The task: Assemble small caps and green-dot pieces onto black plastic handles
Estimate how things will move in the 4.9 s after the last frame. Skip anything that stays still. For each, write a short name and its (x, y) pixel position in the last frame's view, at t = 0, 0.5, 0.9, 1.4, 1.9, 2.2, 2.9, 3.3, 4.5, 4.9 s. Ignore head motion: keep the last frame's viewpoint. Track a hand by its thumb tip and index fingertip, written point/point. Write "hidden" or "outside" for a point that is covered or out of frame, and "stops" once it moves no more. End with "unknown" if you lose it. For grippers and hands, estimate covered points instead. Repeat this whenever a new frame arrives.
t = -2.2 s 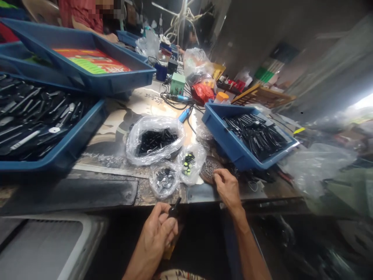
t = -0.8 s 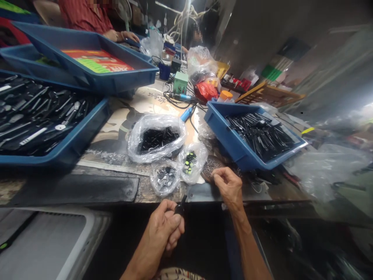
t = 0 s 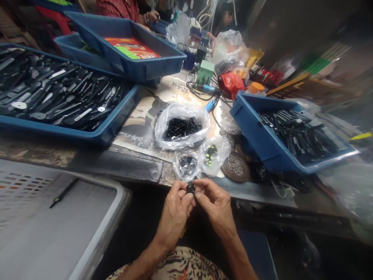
black plastic handle: (191, 188) (194, 189) (196, 191) (197, 192) (197, 194) (199, 199) (198, 196) (196, 196) (191, 185) (189, 185)
left hand: (194, 192)/(191, 192) (192, 196)/(197, 188) (192, 198)/(197, 189) (192, 199)/(198, 189) (195, 200)/(200, 196) (198, 205)/(201, 206) (197, 205)/(200, 195) (193, 203)/(200, 193) (190, 189)/(191, 190) (187, 188)/(189, 192)
right hand: (197, 193)/(192, 185) (199, 193)/(200, 186) (199, 193)/(203, 189) (199, 194)/(203, 190) (200, 196)/(204, 182) (200, 202)/(201, 195) (203, 187)/(203, 193) (202, 184)/(202, 193) (209, 155)/(207, 155) (209, 154)/(209, 155)

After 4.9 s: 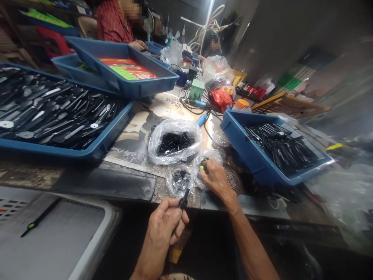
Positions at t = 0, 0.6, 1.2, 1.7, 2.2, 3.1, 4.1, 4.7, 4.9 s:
black plastic handle: (183, 203) (180, 198) (181, 199) (180, 199) (180, 200) (179, 201) (180, 200) (182, 196) (183, 194)
green-dot cap: (203, 165) (185, 197) (182, 199) hidden hidden hidden hidden hidden hidden
left hand: (181, 207)/(183, 210) (179, 202)/(183, 202) (180, 205)/(182, 203) (179, 206)/(181, 202) (177, 207)/(181, 204) (176, 208)/(181, 204) (176, 207)/(181, 204) (179, 203)/(183, 201) (180, 200)/(184, 198)
right hand: (203, 168)/(203, 168) (186, 202)/(186, 198) (186, 204)/(185, 196) (185, 205)/(184, 196) (183, 206)/(183, 198) (182, 207)/(183, 198) (186, 203)/(181, 206) (190, 197)/(187, 208) (190, 192)/(186, 205)

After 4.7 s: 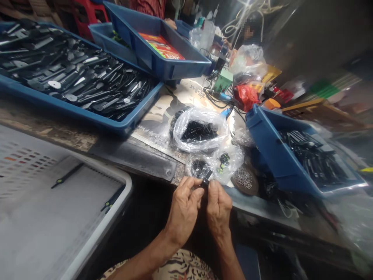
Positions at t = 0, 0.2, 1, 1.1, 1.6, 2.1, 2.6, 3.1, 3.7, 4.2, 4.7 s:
black plastic handle: (204, 183) (205, 181) (200, 169) (199, 168) (192, 171) (193, 170) (193, 171) (197, 168) (198, 168) (196, 170) (196, 171)
left hand: (201, 188)/(205, 188) (203, 186)/(206, 185) (201, 173)/(198, 174) (200, 172)/(196, 174) (194, 169)/(190, 170) (194, 170)/(190, 169) (195, 170)/(192, 170) (195, 172)/(196, 172) (196, 174)/(197, 173) stops
right hand: (212, 185)/(206, 195) (213, 181)/(206, 192) (207, 163)/(203, 187) (207, 162)/(201, 188) (210, 164)/(202, 166) (215, 165)/(202, 177) (199, 170)/(200, 161) (201, 174)/(199, 165) (201, 176)/(201, 166) stops

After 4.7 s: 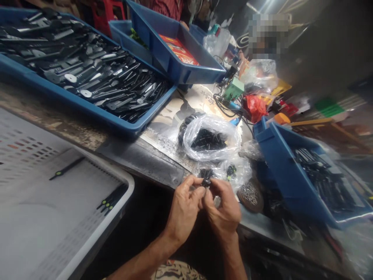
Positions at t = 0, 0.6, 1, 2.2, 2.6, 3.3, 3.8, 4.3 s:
black plastic handle: (206, 183) (207, 184) (206, 183) (206, 182) (206, 181) (200, 178) stops
left hand: (205, 188)/(205, 187) (206, 190)/(207, 189) (204, 188)/(206, 188) (204, 187)/(205, 187) (204, 186)/(206, 185) (199, 180)/(199, 181) (200, 181)/(200, 182) (198, 183)/(200, 182)
right hand: (210, 189)/(210, 180) (211, 191)/(210, 182) (210, 190)/(209, 180) (213, 185)/(206, 193) (213, 181)/(207, 195) (211, 175)/(204, 188) (206, 181)/(204, 172) (206, 183)/(203, 171)

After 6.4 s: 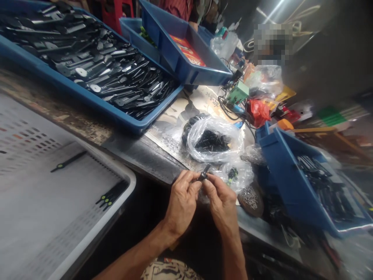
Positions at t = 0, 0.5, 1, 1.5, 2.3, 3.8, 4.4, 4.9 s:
black plastic handle: (203, 177) (203, 177) (202, 175) (199, 176) (201, 174) (198, 170) (198, 167) (199, 171)
left hand: (199, 181)/(204, 181) (202, 181)/(203, 182) (201, 180)/(201, 181) (200, 176)/(196, 176) (201, 177)/(201, 177) (197, 175)/(199, 176) stops
right hand: (207, 180)/(202, 176) (210, 178)/(203, 187) (209, 171)/(210, 193) (212, 172)/(208, 176) (206, 178)/(205, 174) (202, 174)/(201, 172) (203, 169)/(203, 181) (202, 175)/(199, 181)

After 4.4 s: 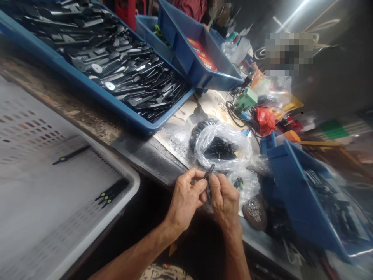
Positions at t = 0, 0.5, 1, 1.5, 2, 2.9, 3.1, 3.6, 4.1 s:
left hand: (208, 182)/(208, 182) (205, 183)/(208, 183) (210, 185)/(211, 185) (205, 180)/(207, 181) (204, 180)/(207, 182) (206, 179)/(205, 179) (206, 178)/(205, 178) stops
right hand: (213, 178)/(211, 190) (211, 184)/(207, 190) (214, 183)/(212, 181) (211, 180)/(213, 175) (208, 182)/(210, 174) (211, 177)/(207, 185) (212, 173)/(206, 185) (224, 172)/(213, 170) (229, 178)/(213, 188)

